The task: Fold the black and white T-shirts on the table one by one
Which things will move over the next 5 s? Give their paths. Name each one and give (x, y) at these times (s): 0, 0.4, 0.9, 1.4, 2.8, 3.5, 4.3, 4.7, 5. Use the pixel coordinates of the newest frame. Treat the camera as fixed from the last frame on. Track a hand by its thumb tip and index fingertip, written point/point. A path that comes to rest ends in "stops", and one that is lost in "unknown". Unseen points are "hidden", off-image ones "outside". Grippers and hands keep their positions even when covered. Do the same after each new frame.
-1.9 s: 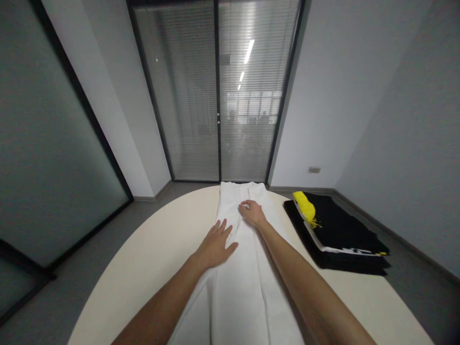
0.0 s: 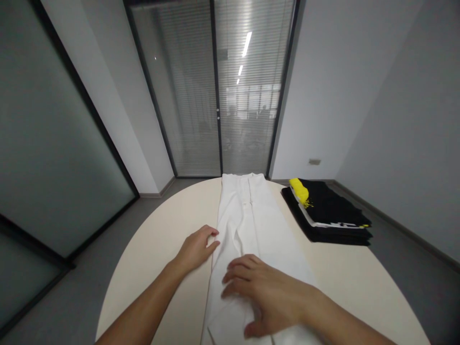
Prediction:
left hand: (218, 241)/(219, 235) (216, 238)/(223, 227) (221, 242)/(225, 237) (218, 242)/(221, 233) (213, 235)/(216, 233) (214, 237)/(216, 233) (234, 270)/(239, 241) (244, 306)/(260, 268) (250, 315)/(264, 268)
right hand: (248, 326)/(225, 298) outside/(232, 342) outside outside outside outside outside (261, 293)/(265, 297) (259, 253)/(253, 232)

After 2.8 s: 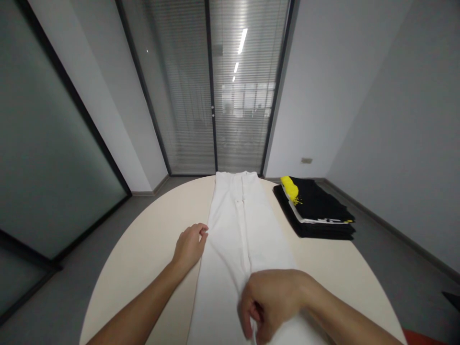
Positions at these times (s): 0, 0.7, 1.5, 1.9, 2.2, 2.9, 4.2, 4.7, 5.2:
left hand: (204, 233)/(207, 231) (205, 235)/(208, 231) (224, 266)/(229, 238) (233, 301)/(249, 263) (238, 309)/(253, 263) outside/(265, 343) outside outside unknown
right hand: outside/(246, 342) outside outside (249, 288)/(252, 292) (248, 249)/(244, 229) (255, 252)/(243, 238) (254, 246)/(247, 226) unknown

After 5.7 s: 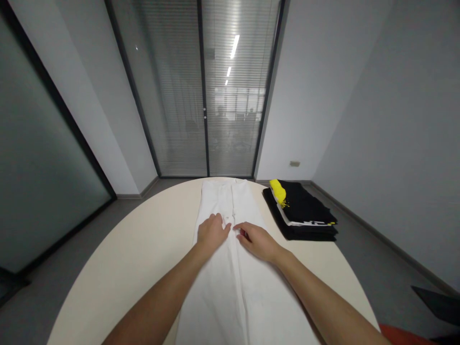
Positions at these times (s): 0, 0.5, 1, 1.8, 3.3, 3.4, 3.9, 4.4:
left hand: (228, 224)/(221, 224) (225, 221)/(226, 225) (223, 225)/(221, 215) (230, 229)/(227, 214) (224, 228)/(231, 228) (225, 229)/(232, 229) (225, 237)/(231, 237) (227, 251)/(233, 252)
right hand: (240, 236)/(234, 230) (229, 210)/(231, 210) (224, 207)/(222, 202) (230, 209)/(229, 201) (246, 247)/(234, 249) (245, 247)/(235, 251) (247, 262)/(233, 261) (249, 270)/(240, 272)

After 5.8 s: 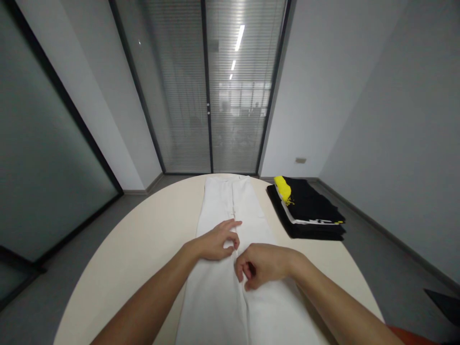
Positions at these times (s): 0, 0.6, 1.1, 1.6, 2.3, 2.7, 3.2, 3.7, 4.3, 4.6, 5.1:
white T-shirt: (237, 245) (236, 245) (237, 245) (237, 245) (236, 242) (233, 236) (234, 232) (234, 232) (234, 232) (235, 233) (235, 237)
left hand: (230, 250)/(236, 251) (233, 248)/(238, 249) (233, 247)/(238, 249) (234, 250)/(239, 225) (235, 243)/(237, 221) (234, 241)/(236, 220) (233, 236)/(235, 217) (234, 238)/(236, 218) (235, 240)/(237, 218) (235, 240)/(238, 218) (237, 241)/(240, 222)
right hand: (250, 293)/(241, 284) (249, 301)/(241, 287) (253, 313)/(245, 303) (246, 307)/(244, 291) (240, 215)/(241, 217) (232, 193)/(238, 194) (234, 188)/(236, 190) (225, 190)/(229, 192) (226, 190)/(228, 191) (225, 195)/(226, 189) (226, 196)/(227, 193)

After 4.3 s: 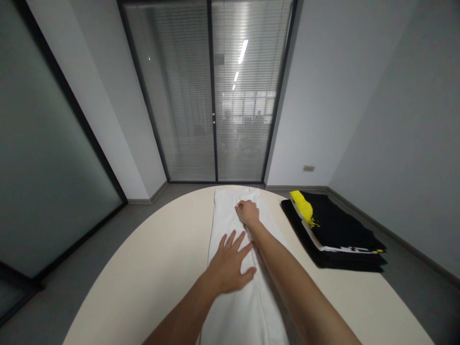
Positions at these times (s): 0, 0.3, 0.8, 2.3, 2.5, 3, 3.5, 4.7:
white T-shirt: (250, 259) (251, 260) (252, 266) (255, 285) stops
left hand: (254, 273)/(254, 244) (255, 273)/(255, 243) (257, 274)/(258, 248) outside/(271, 317) outside/(260, 307) outside/(251, 330) outside/(252, 319) (197, 306)/(205, 287)

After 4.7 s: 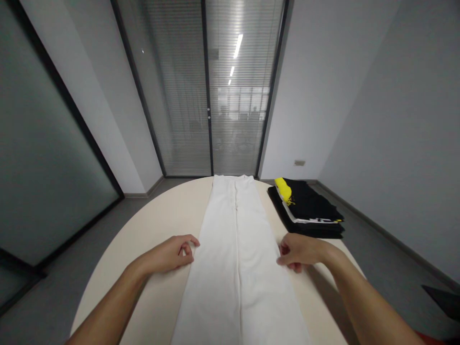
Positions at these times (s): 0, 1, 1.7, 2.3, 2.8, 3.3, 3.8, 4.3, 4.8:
white T-shirt: (237, 244) (237, 246) (238, 241) (238, 228) (238, 228) (237, 226) (237, 226) (237, 228) (238, 256)
left hand: (192, 260)/(199, 249) (197, 266)/(196, 259) (198, 232)/(197, 224) (204, 229)/(197, 207) (208, 228)/(203, 211) (205, 226)/(210, 217) (207, 233)/(212, 227) (208, 232)/(211, 234) (202, 263)/(206, 261)
right hand: (279, 265)/(289, 265) (286, 276)/(277, 266) (285, 239)/(282, 235) (273, 214)/(275, 212) (268, 224)/(266, 211) (263, 239)/(255, 231) (262, 235)/(259, 234) (264, 236)/(262, 237) (272, 276)/(269, 270)

